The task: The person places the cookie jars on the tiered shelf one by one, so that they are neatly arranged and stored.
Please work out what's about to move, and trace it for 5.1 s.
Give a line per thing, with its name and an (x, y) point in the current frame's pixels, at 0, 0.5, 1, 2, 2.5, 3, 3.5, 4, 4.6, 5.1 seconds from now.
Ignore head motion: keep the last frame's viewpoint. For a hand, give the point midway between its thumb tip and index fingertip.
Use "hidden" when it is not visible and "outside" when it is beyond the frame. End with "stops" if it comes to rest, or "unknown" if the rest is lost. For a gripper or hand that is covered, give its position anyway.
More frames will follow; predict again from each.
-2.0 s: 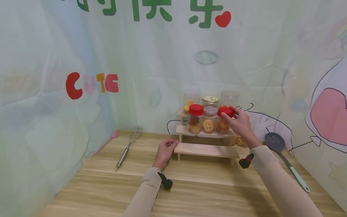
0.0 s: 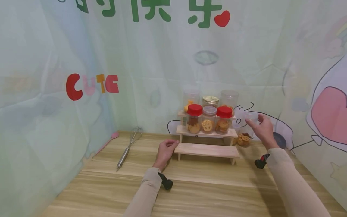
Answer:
tall clear cookie jar: (247, 129) (246, 129) (246, 130) (250, 137) (238, 136) (221, 134) (208, 133) (203, 132) stops
right hand: (245, 116) (244, 119) (245, 119) (246, 124) (235, 123) (217, 122) (205, 121) (198, 120) (197, 120) (204, 125)

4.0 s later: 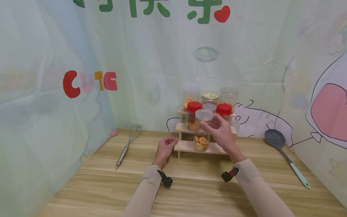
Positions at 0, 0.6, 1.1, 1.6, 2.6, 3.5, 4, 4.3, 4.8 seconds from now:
small clear cookie jar: hidden hidden hidden (234, 133) (235, 132) (240, 133) (248, 137) (247, 136) (227, 137)
right hand: (198, 118) (196, 118) (203, 123) (231, 121) (227, 121) (234, 123) (241, 126) (240, 125) (221, 127)

